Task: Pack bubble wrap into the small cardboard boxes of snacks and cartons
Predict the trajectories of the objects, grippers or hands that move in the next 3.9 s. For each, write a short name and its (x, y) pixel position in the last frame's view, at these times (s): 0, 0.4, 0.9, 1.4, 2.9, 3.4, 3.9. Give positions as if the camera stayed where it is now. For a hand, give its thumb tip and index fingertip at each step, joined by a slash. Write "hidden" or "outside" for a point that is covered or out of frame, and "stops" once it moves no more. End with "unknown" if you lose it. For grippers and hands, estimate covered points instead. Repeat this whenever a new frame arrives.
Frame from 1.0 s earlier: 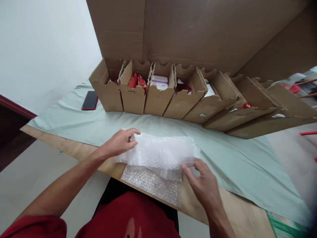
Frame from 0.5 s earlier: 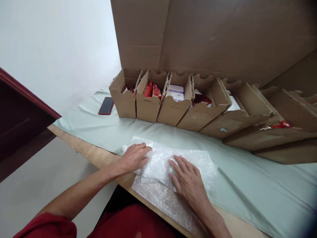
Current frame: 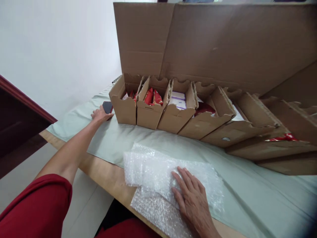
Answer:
smartphone in red case: (107, 107) (100, 108) (141, 159) (145, 172) (99, 133) (110, 111) (113, 118)
left hand: (113, 116)/(105, 109) (105, 112)/(94, 107) (138, 165)/(129, 146) (135, 161)/(137, 158) (91, 126)/(92, 127) (109, 102)/(110, 103) (112, 124)/(113, 125)
right hand: (177, 185)/(173, 173) (181, 186)/(177, 172) (142, 184)/(146, 159) (155, 193)/(157, 168) unknown

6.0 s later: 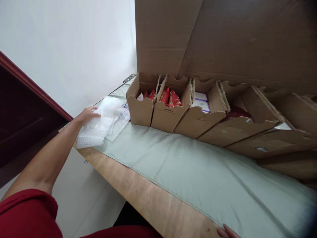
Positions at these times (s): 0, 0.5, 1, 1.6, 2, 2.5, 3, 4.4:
stack of bubble wrap sheets: (103, 122) (123, 120) stops
small cardboard box with Super Meal carton: outside outside outside outside outside outside (240, 151) (240, 151)
left hand: (105, 115)/(100, 111) (127, 136)/(132, 127) (183, 193)/(193, 183) (181, 195)/(192, 184) (182, 196)/(192, 184) (185, 196)/(193, 182) (219, 219)/(219, 184) (150, 161)/(154, 151)

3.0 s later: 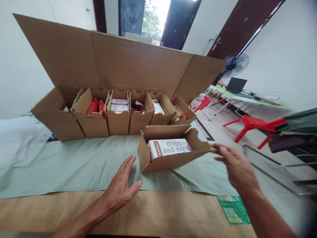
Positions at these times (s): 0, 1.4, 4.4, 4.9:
left hand: (137, 179)/(135, 156) (80, 166)/(85, 155) (89, 157)/(83, 135) outside

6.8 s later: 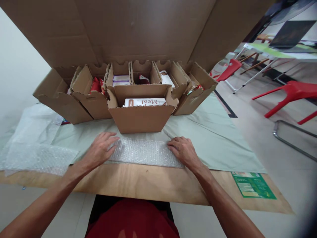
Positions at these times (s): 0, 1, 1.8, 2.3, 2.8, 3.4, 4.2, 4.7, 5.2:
single bubble wrap strip: (144, 151) (144, 161) (143, 179) (146, 176) (145, 177) (147, 169) (134, 167) (121, 170) (107, 149)
left hand: (115, 143)/(119, 139) (124, 165)/(135, 149) (110, 190)/(114, 173) (126, 173)/(127, 155) (121, 183)/(125, 161) (107, 160)/(109, 151) (96, 145)/(95, 141) (111, 164)/(116, 156) (106, 173)/(96, 156)
right hand: (170, 144)/(167, 144) (182, 158)/(174, 159) (190, 195)/(182, 186) (173, 166)/(170, 154) (183, 187)/(175, 184) (188, 169)/(188, 169) (170, 181)/(171, 174) (138, 199)/(132, 195) (115, 150)/(119, 135)

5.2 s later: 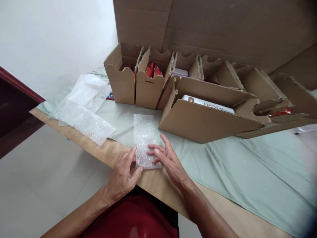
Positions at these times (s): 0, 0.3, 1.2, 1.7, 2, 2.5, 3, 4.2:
single bubble wrap strip: (147, 142) (147, 141) (146, 148) (146, 150) (144, 160) (162, 177) (280, 84) (183, 97)
left hand: (140, 165)/(138, 145) (139, 162)/(142, 155) (138, 162)/(140, 154) (137, 152)/(137, 145) (141, 167)/(142, 153) (158, 184)/(160, 160) (174, 118)/(169, 91) (169, 125)/(169, 110)
right hand: (157, 147)/(160, 132) (157, 169)/(150, 158) (153, 169)/(146, 165) (153, 165)/(147, 159) (153, 166)/(148, 159) (162, 187)/(159, 163) (296, 101)/(298, 82) (221, 91)/(207, 89)

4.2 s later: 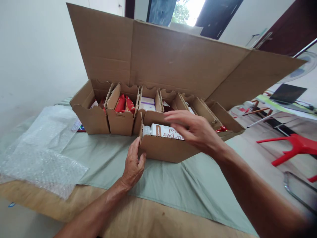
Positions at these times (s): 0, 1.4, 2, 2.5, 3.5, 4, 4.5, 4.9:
single bubble wrap strip: (147, 131) (141, 190) (174, 213) (175, 214) (156, 207) outside hidden hidden
small cardboard box with Super Meal carton: (168, 140) (182, 187) (188, 186) (191, 187) (178, 188) (231, 219) (274, 191) (266, 186)
left hand: (142, 153)/(140, 138) (138, 207)/(133, 186) outside/(154, 222) outside/(153, 206) (135, 211)/(134, 191) (186, 222)/(175, 208) (233, 218)/(234, 193) (194, 202)/(202, 193)
right hand: (172, 126)/(163, 124) (202, 216)/(205, 189) (225, 197)/(218, 175) (222, 193)/(210, 175) (233, 210)/(215, 185) unknown

